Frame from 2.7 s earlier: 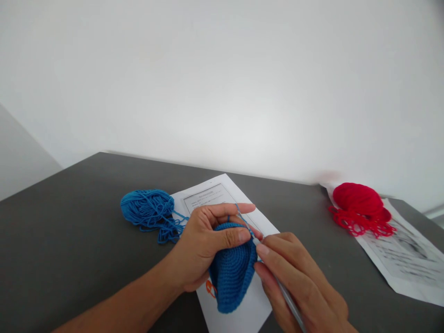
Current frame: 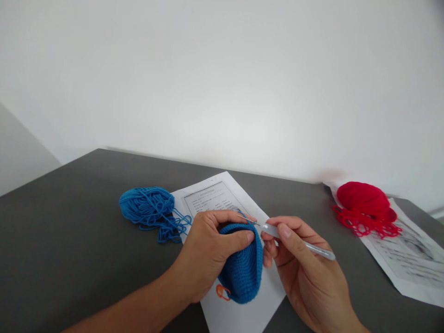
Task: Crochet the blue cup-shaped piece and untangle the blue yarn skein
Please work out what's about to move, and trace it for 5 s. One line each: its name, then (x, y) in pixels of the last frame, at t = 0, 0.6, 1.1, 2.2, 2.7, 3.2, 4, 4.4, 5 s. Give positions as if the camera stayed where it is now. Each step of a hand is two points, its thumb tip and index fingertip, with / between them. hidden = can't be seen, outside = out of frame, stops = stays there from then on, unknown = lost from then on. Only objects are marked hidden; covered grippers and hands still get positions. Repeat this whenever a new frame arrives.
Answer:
blue crocheted cup-shaped piece: (243, 265) (244, 272) (242, 271) (246, 262) (249, 273) (241, 268) (235, 254) (233, 262) (233, 266)
grey crochet hook: (293, 240) (310, 249) (322, 258) (311, 275) (302, 272) (278, 269) (269, 248) (329, 285) (340, 273)
left hand: (264, 235)/(260, 229) (260, 238)/(255, 214) (257, 239)/(251, 215) (247, 227)/(247, 210) (259, 235)/(255, 209) (269, 231)/(256, 210) (243, 228)/(251, 231) (248, 239)/(250, 244) (252, 247)/(262, 233)
right hand: (278, 227)/(271, 225) (284, 239)/(279, 233) (286, 245)/(279, 241) (277, 252)/(265, 246) (271, 252)/(261, 243) (268, 330)/(245, 256) (297, 284)/(268, 267) (296, 268)/(281, 263) (296, 263)/(290, 258)

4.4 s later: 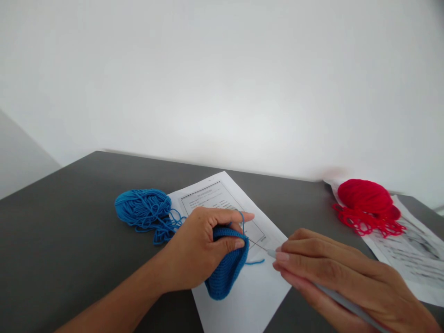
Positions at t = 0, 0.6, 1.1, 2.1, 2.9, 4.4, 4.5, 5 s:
blue crocheted cup-shaped piece: (227, 265) (227, 269) (228, 268) (238, 267) (226, 271) (213, 261) (213, 262) (219, 264)
grey crochet hook: (325, 290) (336, 278) (322, 249) (290, 261) (293, 300) (334, 278) (333, 273) (300, 238)
left hand: (243, 241)/(246, 246) (247, 249)/(258, 234) (250, 242)/(257, 229) (253, 229)/(247, 203) (256, 234)/(253, 210) (246, 245)/(244, 241) (247, 248)/(244, 242) (254, 240)/(252, 227)
right hand: (291, 272)/(275, 266) (291, 266)/(283, 262) (293, 236)/(288, 241) (268, 237)/(262, 233) (266, 268)/(250, 259) (291, 269)/(279, 254) (294, 264)/(282, 254) (297, 225)/(283, 234)

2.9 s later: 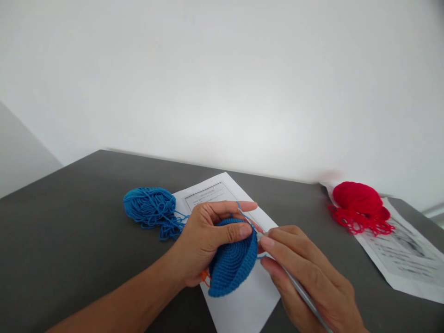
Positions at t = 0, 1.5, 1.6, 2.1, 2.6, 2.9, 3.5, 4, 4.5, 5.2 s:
blue crocheted cup-shaped piece: (233, 259) (221, 251) (221, 252) (227, 253) (241, 255) (241, 257) (242, 265) (240, 262) (240, 256) (244, 255)
grey crochet hook: (293, 280) (327, 261) (326, 257) (299, 230) (287, 233) (287, 232) (296, 237) (310, 245) (310, 256) (280, 271)
left hand: (260, 226)/(257, 206) (250, 238)/(248, 234) (251, 241)/(248, 235) (258, 232)/(256, 221) (264, 228)/(257, 225) (263, 227)/(253, 226) (256, 232)/(255, 214) (251, 229)/(251, 214) (241, 222)/(247, 206) (241, 225)/(251, 214)
right hand: (268, 258)/(256, 246) (291, 256)/(281, 242) (293, 252)/(284, 242) (296, 219)/(284, 227) (276, 221)/(268, 219) (276, 220)/(269, 218) (279, 228)/(271, 224) (284, 236)/(274, 230) (278, 239)/(269, 231) (259, 247)/(251, 236)

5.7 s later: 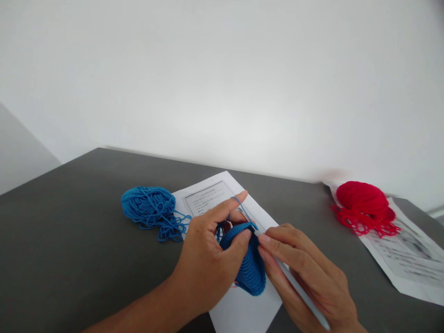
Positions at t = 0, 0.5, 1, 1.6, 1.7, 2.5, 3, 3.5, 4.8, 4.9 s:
blue crocheted cup-shaped piece: (250, 261) (240, 267) (237, 264) (233, 258) (234, 258) (236, 257) (230, 249) (231, 256) outside outside
grey crochet hook: (289, 276) (276, 262) (261, 241) (260, 241) (271, 253) (254, 233) (260, 245) (324, 282) outside hidden
left hand: (246, 230)/(250, 198) (268, 228)/(249, 197) (267, 226)/(253, 199) (263, 221)/(247, 195) (262, 222)/(250, 200) (260, 225)/(249, 196) (243, 219)/(245, 191) (243, 231)/(253, 209) outside/(296, 264) unknown
right hand: (266, 253)/(256, 243) (272, 275)/(252, 254) (276, 269)/(253, 251) (269, 276)/(249, 253) (268, 283)/(251, 256) (272, 263)/(252, 245) (283, 288)/(257, 257) (287, 263)/(274, 259) unknown

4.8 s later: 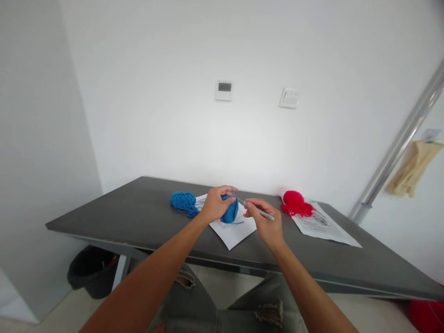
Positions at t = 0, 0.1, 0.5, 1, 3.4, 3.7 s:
blue crocheted cup-shaped piece: (230, 210) (232, 208) (239, 167) (240, 149) (193, 113) (237, 102)
grey crochet hook: (259, 211) (262, 211) (266, 165) (265, 150) (211, 102) (267, 88)
blue yarn skein: (183, 201) (183, 201) (183, 201) (183, 201) (268, 183) (256, 194)
left hand: (239, 194)/(238, 189) (241, 191)/(240, 186) (248, 149)/(247, 148) (246, 139)/(246, 135) (197, 100)/(197, 101) (242, 92)/(242, 93)
right hand: (247, 202)/(246, 198) (249, 200)/(248, 196) (255, 155)/(254, 157) (254, 147)/(257, 142) (267, 175)/(266, 175) (239, 156)/(239, 152)

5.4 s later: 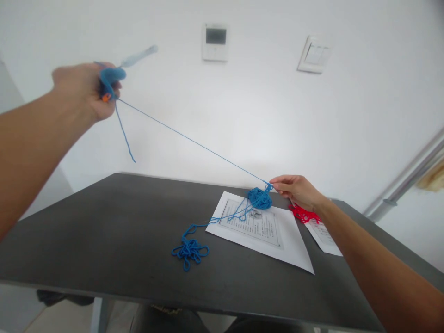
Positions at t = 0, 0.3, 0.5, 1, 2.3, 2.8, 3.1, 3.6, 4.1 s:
blue crocheted cup-shaped piece: (110, 80) (115, 85) (117, 87) (125, 95) (215, 183) (200, 168) (214, 189) (195, 166) (169, 143)
grey crochet hook: (137, 57) (144, 63) (147, 66) (157, 75) (238, 190) (224, 160) (240, 197) (218, 163) (190, 120)
right hand: (271, 185)/(269, 184) (289, 185)/(291, 184) (299, 188)/(301, 185) (232, 199)/(231, 192) (230, 171)/(233, 166) (242, 178)/(243, 174) (235, 174)/(239, 171) (242, 179)/(243, 177) (254, 186)/(253, 183)

